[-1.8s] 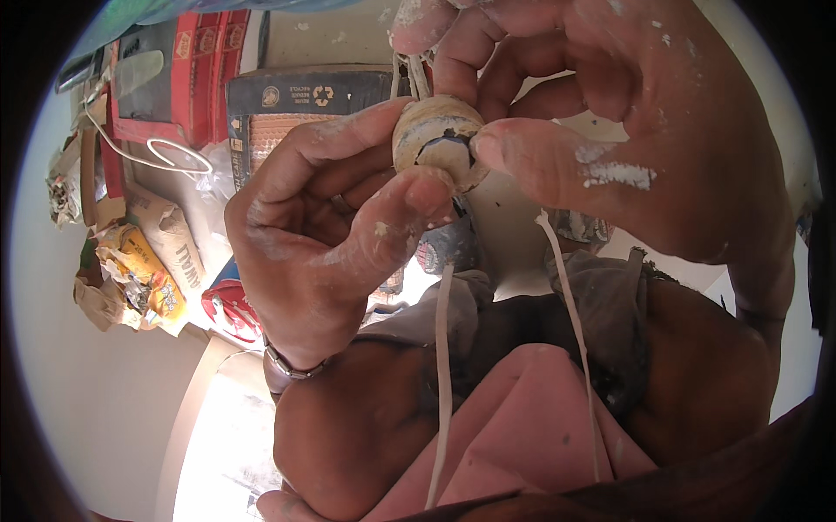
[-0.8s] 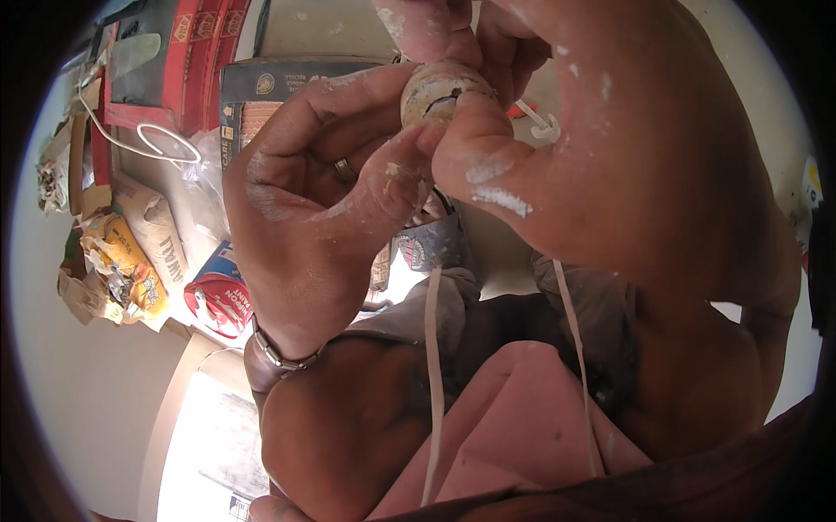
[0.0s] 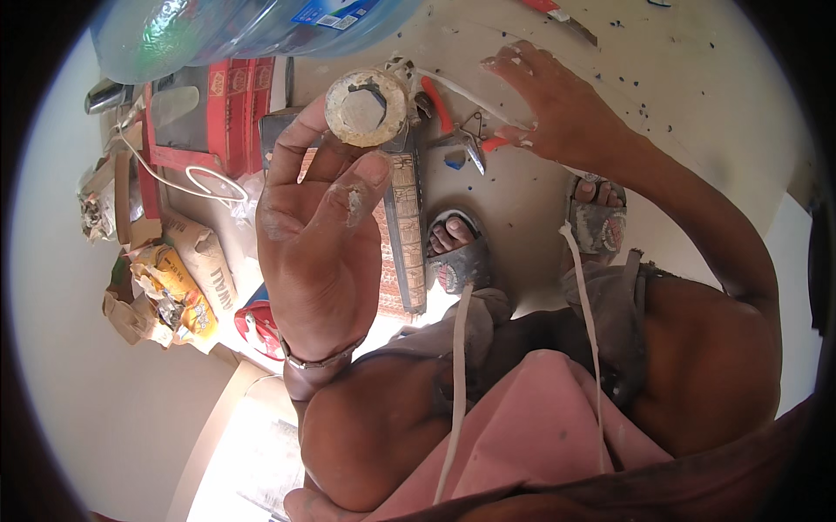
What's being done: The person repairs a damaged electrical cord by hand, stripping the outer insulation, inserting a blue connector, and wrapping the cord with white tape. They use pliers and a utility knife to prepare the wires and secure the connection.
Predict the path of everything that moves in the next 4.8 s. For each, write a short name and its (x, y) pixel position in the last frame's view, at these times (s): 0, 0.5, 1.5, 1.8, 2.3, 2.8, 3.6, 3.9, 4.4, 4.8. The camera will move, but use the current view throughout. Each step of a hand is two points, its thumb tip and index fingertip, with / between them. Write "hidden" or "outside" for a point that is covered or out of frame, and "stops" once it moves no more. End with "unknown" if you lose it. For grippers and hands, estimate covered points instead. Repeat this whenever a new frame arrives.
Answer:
paint-crusted wire paint roller frame: (370, 104) (366, 118) (457, 156) (461, 161) (444, 162) (429, 160) (431, 165) (441, 163) (429, 164) (416, 168)
left hand: (353, 174)/(331, 101) (359, 203)/(334, 144) (468, 213)/(449, 170) (468, 215)/(447, 170) (452, 193)/(422, 144) (436, 187)/(389, 135) (442, 182)/(433, 150) (452, 189)/(438, 150) (441, 189)/(425, 152) (420, 186)/(416, 163)
right hand: (503, 120)/(500, 74) (556, 53)/(560, 35) (562, 65)/(583, 60) (556, 77)/(554, 67) (481, 151)/(447, 138) (464, 163)/(444, 142) (445, 182)/(436, 159) (459, 187)/(451, 156) (442, 167)/(428, 143) (462, 170)/(442, 155)

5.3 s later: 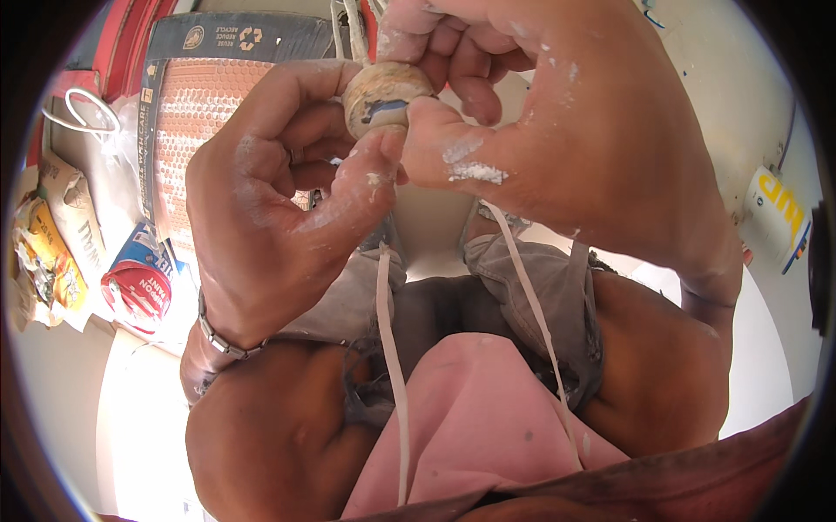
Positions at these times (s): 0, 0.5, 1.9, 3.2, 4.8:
paint-crusted wire paint roller frame: (384, 89) (403, 121) (421, 73) (472, 74) hidden
left hand: (385, 144)/(363, 74) (418, 176)/(385, 111) (414, 117)/(393, 74) (461, 157)/(437, 70) unknown
right hand: (445, 134)/(421, 96) (454, 117)/(427, 78) (423, 107)/(423, 40) (442, 78)/(472, 47) unknown

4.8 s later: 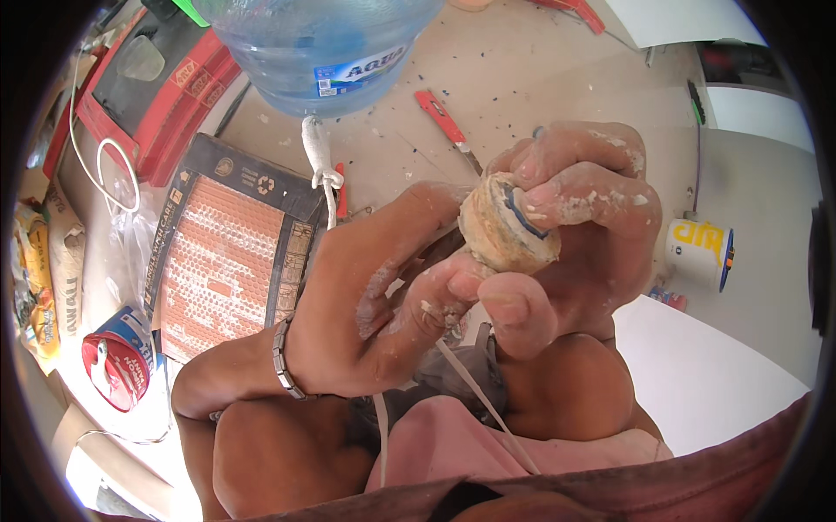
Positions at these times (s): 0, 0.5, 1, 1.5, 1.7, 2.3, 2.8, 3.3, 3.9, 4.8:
paint-crusted wire paint roller frame: (496, 232) (464, 223) (458, 218) (428, 220) (426, 230) (400, 259) (415, 223) (408, 234) (431, 208) (332, 215)
left hand: (467, 275)/(471, 213) (410, 243)/(477, 247) (413, 238)/(458, 242) (381, 226)/(446, 236) (379, 210)/(454, 231) (352, 207)/(455, 248) (374, 210)/(444, 201) (365, 210)/(448, 221) (419, 250)/(431, 179) (132, 163)/(137, 164)
right hand: (445, 323)/(538, 191) (428, 286)/(495, 181) (419, 286)/(482, 173) (394, 291)/(423, 185) (399, 266)/(431, 173) (412, 324)/(406, 209) (416, 277)/(415, 151) (422, 261)/(411, 181) (471, 252)/(442, 163) (473, 285)/(430, 234)

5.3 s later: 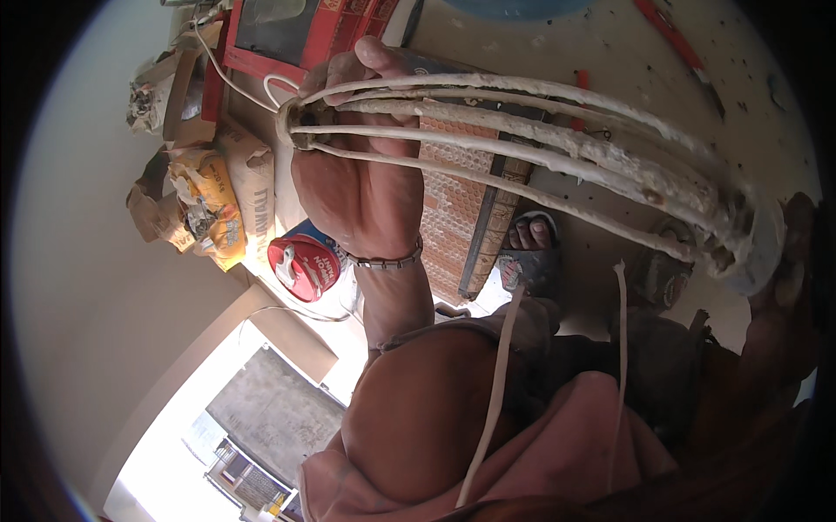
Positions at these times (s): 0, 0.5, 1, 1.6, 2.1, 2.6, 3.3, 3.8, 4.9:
paint-crusted wire paint roller frame: (542, 141) (564, 32) (632, 14) (708, 47) (746, 124) (672, 223) (649, 150) (611, 153) (516, 232)
left hand: (294, 96)/(297, 102) (461, 94)/(484, 92) (609, 88)/(590, 69) (587, 78)/(570, 64) (556, 80)/(536, 53) (480, 100)/(475, 54) (437, 72)/(437, 50) (384, 59)/(369, 43) (244, 158)/(331, 204)
right hand: (726, 235)/(705, 178) (667, 85)/(658, 60) unknown

